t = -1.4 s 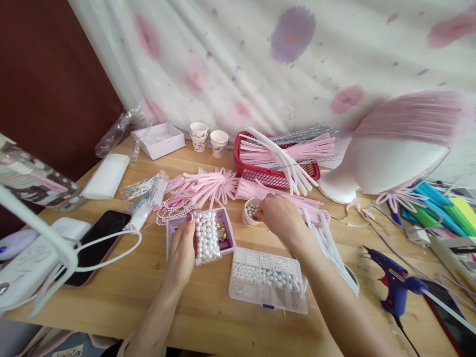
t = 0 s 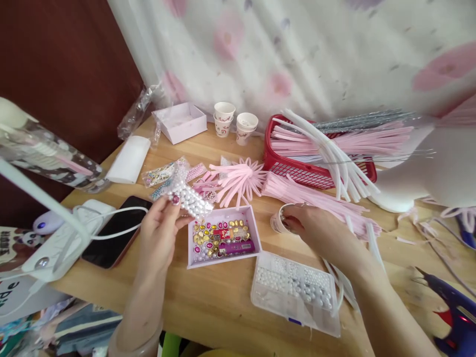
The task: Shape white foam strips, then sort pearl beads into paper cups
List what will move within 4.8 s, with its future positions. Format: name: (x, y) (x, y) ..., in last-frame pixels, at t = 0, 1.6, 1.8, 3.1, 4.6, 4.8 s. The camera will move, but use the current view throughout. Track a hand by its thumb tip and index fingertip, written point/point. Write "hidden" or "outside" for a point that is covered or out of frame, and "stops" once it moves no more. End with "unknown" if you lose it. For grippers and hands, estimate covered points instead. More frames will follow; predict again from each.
clear bag of white pearls: (190, 200) (188, 193) (190, 182) (179, 180) stops
lilac box of colored gems: (223, 236) (223, 236) (223, 236) (222, 247) (249, 294) (242, 291)
clear plastic bead organizer: (295, 293) (295, 293) (295, 293) (287, 291) (322, 286) (321, 286)
left hand: (184, 195)/(182, 192) (196, 203)/(174, 183) (198, 194)/(175, 172) (196, 240)/(186, 216) (229, 275)/(229, 243) (226, 269)/(224, 237)

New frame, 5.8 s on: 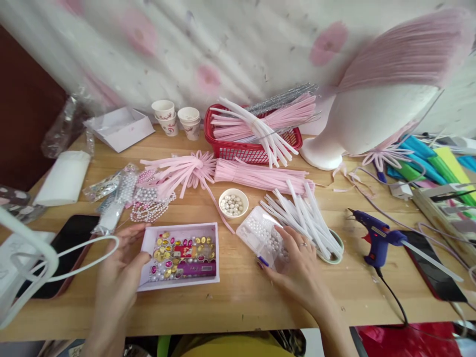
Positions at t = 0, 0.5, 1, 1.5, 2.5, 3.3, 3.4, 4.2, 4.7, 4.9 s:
lilac box of colored gems: (179, 255) (191, 264) (215, 270) stops
red and clear lighter: (190, 252) (190, 252) (190, 252) (206, 257) (250, 270) (214, 257) (209, 253) (206, 247) stops
left hand: (151, 247)/(142, 228) (157, 257)/(153, 235) (201, 256)/(210, 250) (215, 258)/(223, 257) (248, 269)/(257, 256) (202, 261)/(207, 263) (195, 256)/(200, 257) (193, 254)/(196, 257) (219, 267)/(214, 286) (219, 270)/(216, 280)
right hand: (266, 256)/(274, 228) (267, 253)/(270, 227) (279, 254)/(276, 250) (268, 266)/(261, 261) (253, 266)/(248, 279) (262, 257)/(262, 262) (252, 263)/(251, 266) (239, 262)/(234, 265) (261, 243)/(265, 251) (267, 256)/(257, 242)

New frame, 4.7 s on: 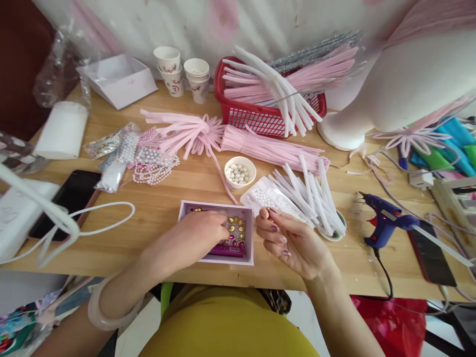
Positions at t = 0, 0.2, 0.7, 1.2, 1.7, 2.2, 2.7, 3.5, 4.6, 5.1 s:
purple lighter: (226, 251) (226, 251) (226, 251) (226, 251) (226, 251) (228, 248) (238, 228) stops
handful of white pearl beads: hidden (271, 229) (262, 227) (277, 225) (261, 227) (292, 233) (280, 226) (264, 231) (250, 232) (276, 229)
left hand: (221, 232)/(215, 248) (220, 235)/(217, 243) (241, 221)/(254, 218) unknown
right hand: (268, 211)/(270, 220) (271, 224)/(263, 210) (268, 210)/(264, 214) (275, 211)/(273, 206) (266, 205)/(251, 206) (276, 209)/(289, 212) (272, 210)/(272, 200) (279, 204)/(251, 206) (270, 201)/(240, 211) (284, 212)/(279, 214)

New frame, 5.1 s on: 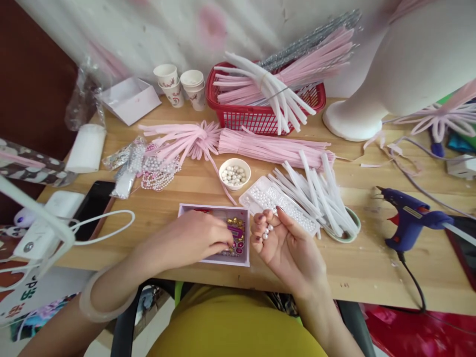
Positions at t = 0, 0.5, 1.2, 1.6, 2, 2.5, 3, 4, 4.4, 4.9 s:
handful of white pearl beads: (267, 230) (261, 231) (242, 227) (251, 224) (243, 225) (234, 228) (260, 223) (266, 221) (243, 232) (235, 228)
left hand: (225, 242)/(226, 248) (235, 247)/(233, 257) (213, 229)/(217, 231) unknown
right hand: (276, 212)/(269, 214) (284, 206)/(252, 204) (263, 202)/(229, 206) (274, 199)/(240, 201) (265, 200)/(234, 202) (255, 200)/(222, 208) (285, 200)/(249, 199) (289, 200)/(257, 197) (260, 208)/(232, 209) (251, 205)/(224, 207)

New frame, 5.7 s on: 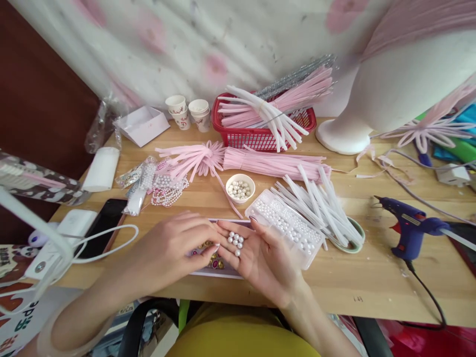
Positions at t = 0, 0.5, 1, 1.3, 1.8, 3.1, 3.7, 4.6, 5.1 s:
handful of white pearl beads: (236, 242) (236, 240) (240, 236) (234, 242) (241, 236) (248, 224) (231, 239) (244, 232) (252, 224)
left hand: (215, 243)/(215, 249) (203, 256)/(207, 263) (210, 246)/(208, 250) (223, 237)/(228, 240) (204, 248)/(196, 267) (200, 245)/(196, 266) (216, 229)/(222, 222) (207, 256)/(199, 267) (209, 241)/(212, 246)
right hand: (249, 218)/(226, 224) (249, 216)/(225, 221) (252, 214)/(229, 217) (245, 216)/(224, 222) (254, 213)/(228, 216) (263, 202)/(238, 203) (244, 212)/(221, 219) (260, 208)/(233, 213) (269, 202)/(243, 204)

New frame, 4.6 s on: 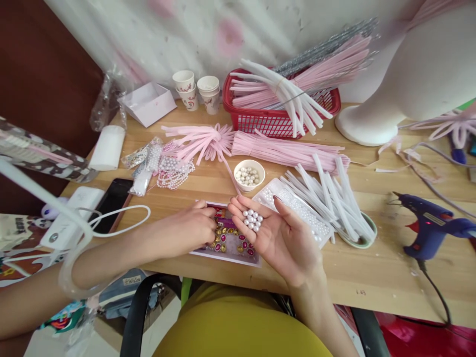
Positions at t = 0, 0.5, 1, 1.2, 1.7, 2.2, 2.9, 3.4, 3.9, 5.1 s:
clear bag of white pearls: (152, 157) (152, 157) (152, 157) (152, 157) (152, 157) (152, 157) (152, 157) (152, 157) (141, 159) (156, 177)
purple lighter: (229, 223) (229, 223) (229, 223) (239, 225) (232, 222) (207, 196) (234, 241) stops
red and clear lighter: (223, 213) hidden hidden hidden hidden (202, 219) (219, 233) stops
handful of white pearl beads: (252, 219) (262, 211) (279, 214) (320, 228) (330, 234) (319, 228) (302, 219) hidden hidden hidden
left hand: (212, 240)/(203, 249) (216, 226)/(218, 231) (221, 212)/(224, 213) (222, 224)/(228, 220) (217, 223)/(223, 218) (200, 209)/(202, 202) (209, 220)/(217, 220) (178, 205)/(185, 201) (147, 163)/(145, 164) (193, 201)/(193, 193)
right hand: (271, 196)/(242, 199) (281, 190)/(253, 191) (277, 198)/(279, 203) (308, 198)/(328, 223) (320, 204)/(340, 230) (323, 209)/(339, 232) (297, 196)/(306, 208) unknown

